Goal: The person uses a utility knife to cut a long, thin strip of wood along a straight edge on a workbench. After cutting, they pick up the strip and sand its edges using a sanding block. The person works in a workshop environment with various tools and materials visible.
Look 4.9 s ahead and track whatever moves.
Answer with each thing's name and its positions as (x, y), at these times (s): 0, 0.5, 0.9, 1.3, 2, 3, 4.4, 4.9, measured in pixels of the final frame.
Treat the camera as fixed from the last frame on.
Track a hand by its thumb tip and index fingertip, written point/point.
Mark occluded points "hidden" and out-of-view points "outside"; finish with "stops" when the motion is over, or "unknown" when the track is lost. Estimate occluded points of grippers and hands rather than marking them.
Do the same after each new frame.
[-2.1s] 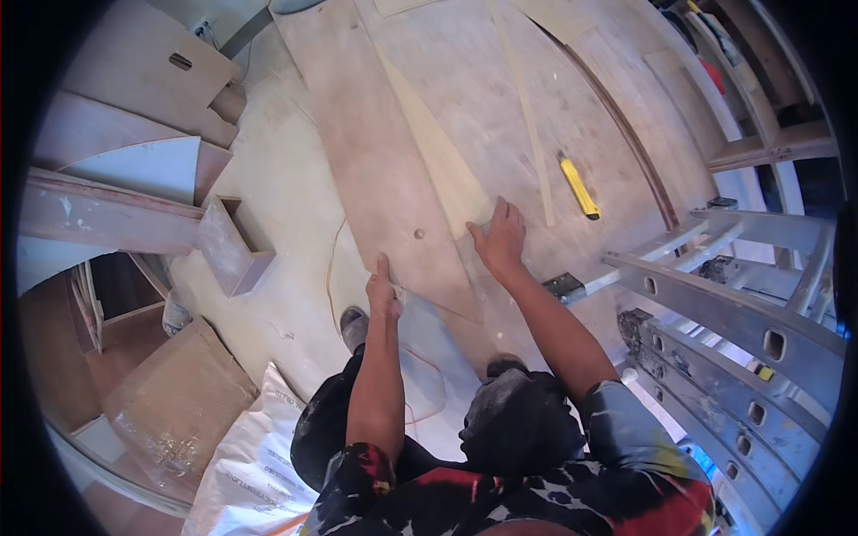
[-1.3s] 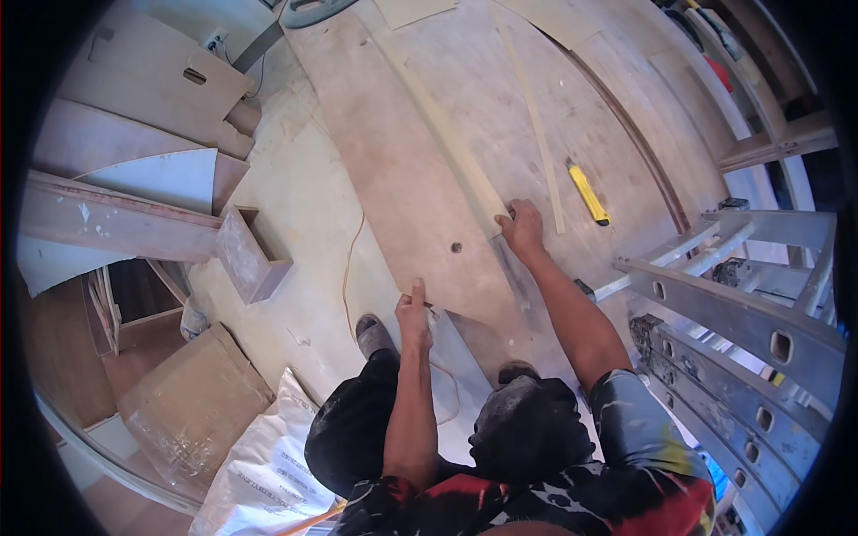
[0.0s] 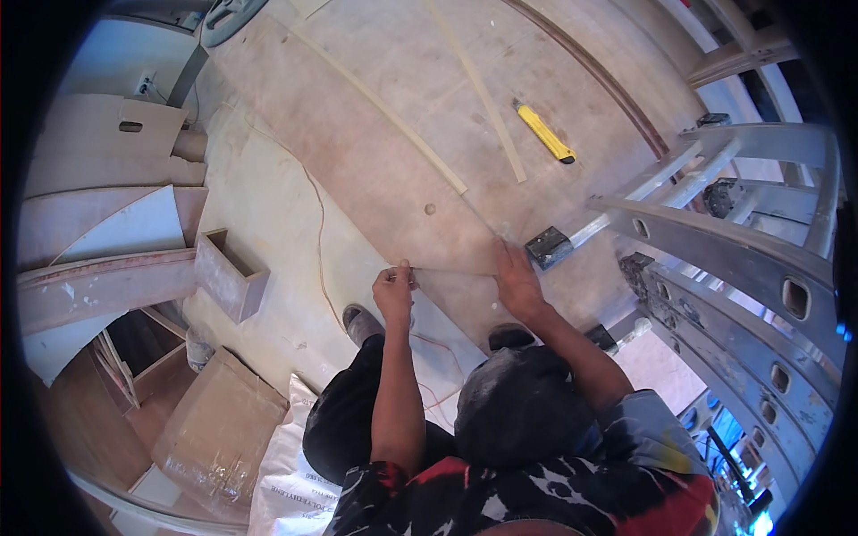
left hand: (405, 260)/(405, 273) (410, 264)/(395, 266) (407, 261)/(394, 265) (405, 255)/(383, 252) (403, 256)/(399, 255) (403, 254)/(398, 253) (398, 261)/(381, 259) (347, 167)/(346, 149)
right hand: (499, 276)/(497, 242) (502, 275)/(499, 242) (503, 273)/(501, 243) (501, 276)/(502, 244) (501, 284)/(499, 253) (501, 280)/(502, 250) (496, 276)/(496, 245) (556, 153)/(567, 132)

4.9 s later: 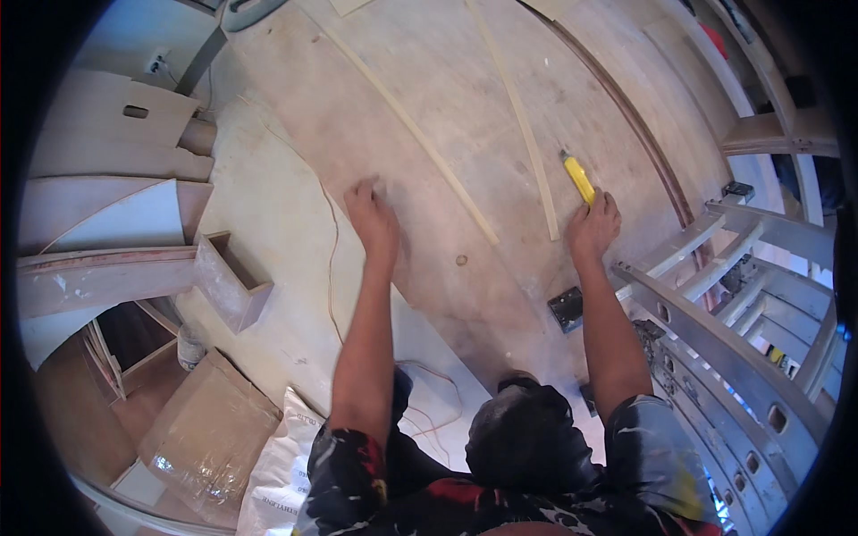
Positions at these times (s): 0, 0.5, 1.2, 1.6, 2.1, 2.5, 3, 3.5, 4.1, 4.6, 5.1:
long plywood board with holes: (375, 167) (380, 182) (337, 115) (335, 114) (332, 114) (330, 110) (332, 118) (341, 123) (333, 125) (329, 114) (330, 116)
yellow utility knife: (581, 181) (601, 192) (367, 49) (332, 41) (330, 40) (347, 58) (416, 144) (495, 260) (485, 191) (340, 41) (335, 41)
left hand: (374, 198)/(374, 177) (356, 128)/(345, 117) (376, 136)/(358, 124) unknown
right hand: (587, 207)/(601, 187) (594, 204)/(614, 198) (365, 54)/(373, 54) (334, 45)/(342, 46) (334, 46)/(339, 45) (352, 63)/(357, 64) (421, 154)/(431, 154) (496, 274)/(508, 274) (479, 208)/(492, 207) (337, 45)/(346, 47) (338, 47)/(343, 46)

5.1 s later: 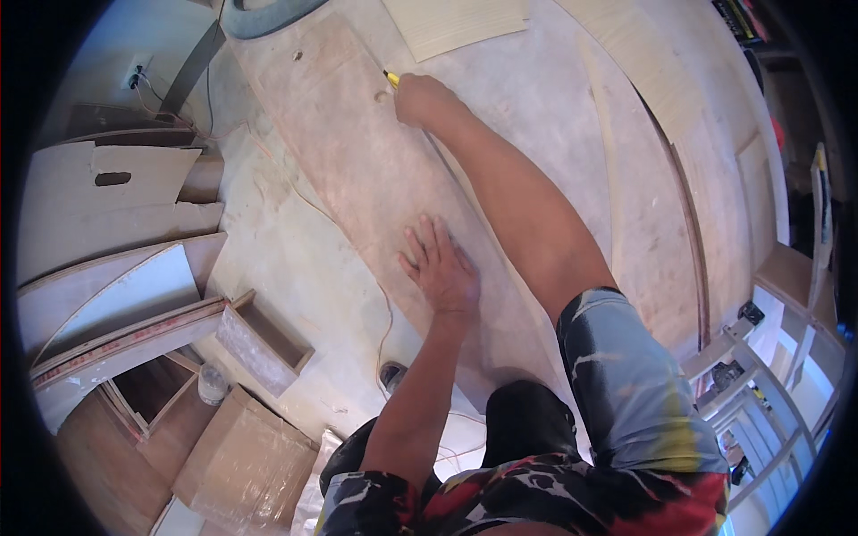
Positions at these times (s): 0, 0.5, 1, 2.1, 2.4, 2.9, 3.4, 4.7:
long plywood board with holes: (397, 210) (398, 212) (413, 231) (402, 209) (399, 203) (398, 206) (400, 212) (401, 222)
yellow utility knife: (394, 80) (466, 201) (546, 357) (411, 91) (389, 78) (396, 92) (463, 195) (566, 303)
right hand: (403, 98)/(407, 93) (482, 220)/(483, 217) (544, 367)/(554, 367) (413, 105)/(426, 108) (396, 96)/(403, 91) (408, 109)/(413, 104) (478, 216)/(480, 213) (559, 322)/(569, 321)

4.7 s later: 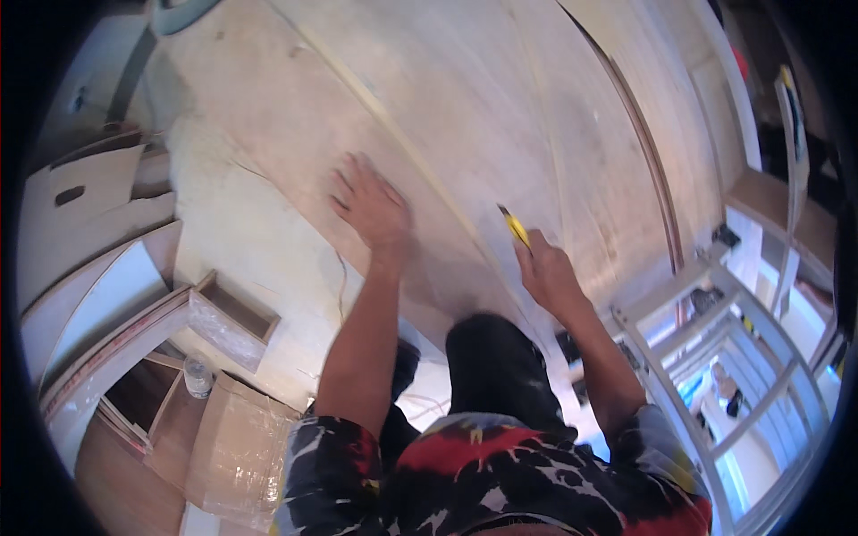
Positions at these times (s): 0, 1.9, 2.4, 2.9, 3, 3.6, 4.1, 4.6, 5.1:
long plywood board with holes: (335, 167) (330, 155) (337, 167) (334, 164) (335, 158) (331, 153) (333, 162) (351, 178) (367, 195)
yellow utility knife: (517, 229) (368, 103) (485, 251) (506, 247) (444, 156) (305, 30) (403, 147) (537, 335) (516, 259)
right hand: (512, 249)/(524, 248) (382, 116)/(386, 113) (488, 268)/(496, 262) (501, 259)/(515, 258) (448, 177)/(461, 175) (302, 53)/(321, 46) (418, 167)/(425, 163) (535, 346)/(545, 344) (500, 271)/(510, 267)

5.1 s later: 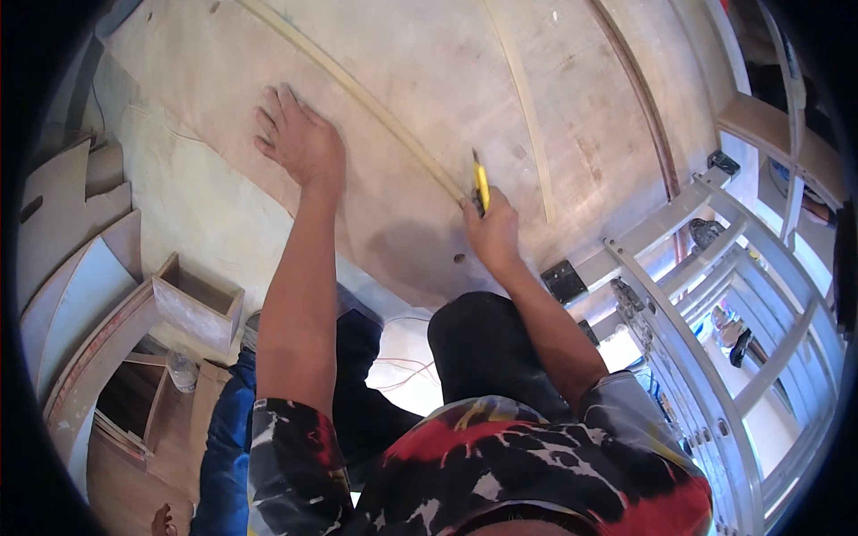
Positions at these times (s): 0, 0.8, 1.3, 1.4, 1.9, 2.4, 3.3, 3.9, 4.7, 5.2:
long plywood board with holes: (302, 134) (346, 151) (359, 140) (351, 150) (342, 154) (353, 180) stops
thin pale veneer strip: (365, 96) (536, 100) (570, 157) stops
yellow utility knife: (481, 185) (577, 136) (595, 188) (592, 188) (588, 206) stops
left hand: (304, 105)/(283, 87) (287, 120)/(283, 97) (421, 279)/(402, 276) (428, 283)/(408, 280) (409, 264)/(401, 262) (399, 270)/(393, 266) (406, 291)/(398, 282) (415, 290)/(400, 280) (421, 290)/(406, 280) (423, 290)/(407, 281)
right hand: (465, 202)/(477, 196) (553, 155)/(557, 157) (579, 191)/(593, 181) (552, 215)/(565, 195) (492, 282)/(505, 242) (494, 292)/(505, 257) (497, 303)/(507, 268) stops

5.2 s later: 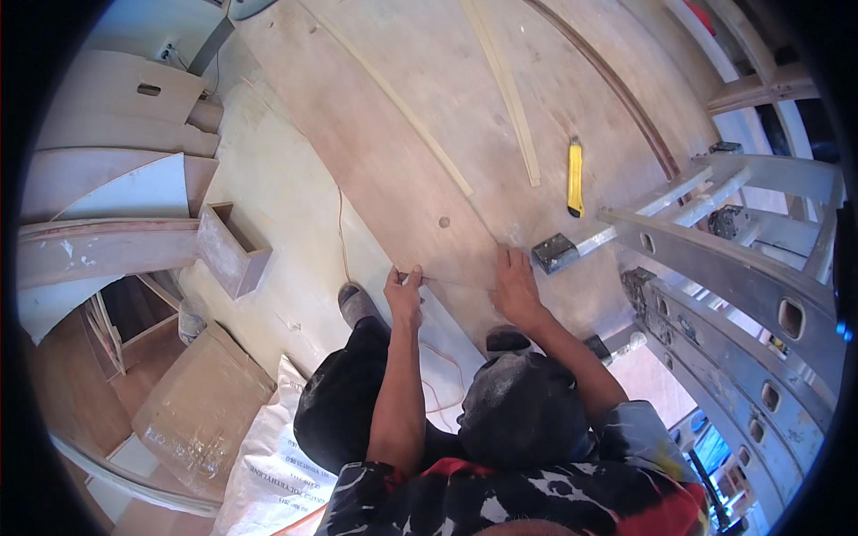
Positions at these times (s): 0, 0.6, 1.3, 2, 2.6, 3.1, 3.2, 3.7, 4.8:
long plywood board with holes: (371, 145) (376, 149) (351, 130) (321, 94) (321, 94) (308, 82) (310, 84) (307, 78) (306, 74)
yellow utility knife: (575, 177) (581, 161) (476, 86) (390, 25) stops
left hand: (419, 266)/(410, 262) (367, 171)/(366, 153) (394, 150)/(391, 125) (368, 159)/(370, 138) (264, 69)/(255, 82) (272, 40)/(268, 39) (271, 41)/(268, 40) (269, 37)/(266, 37) (269, 34)/(264, 35)
right hand: (492, 286)/(500, 245) (571, 171)/(591, 163) (466, 102)/(482, 83) (401, 40)/(402, 21) (406, 44)/(407, 26) (402, 43)/(404, 24) stops

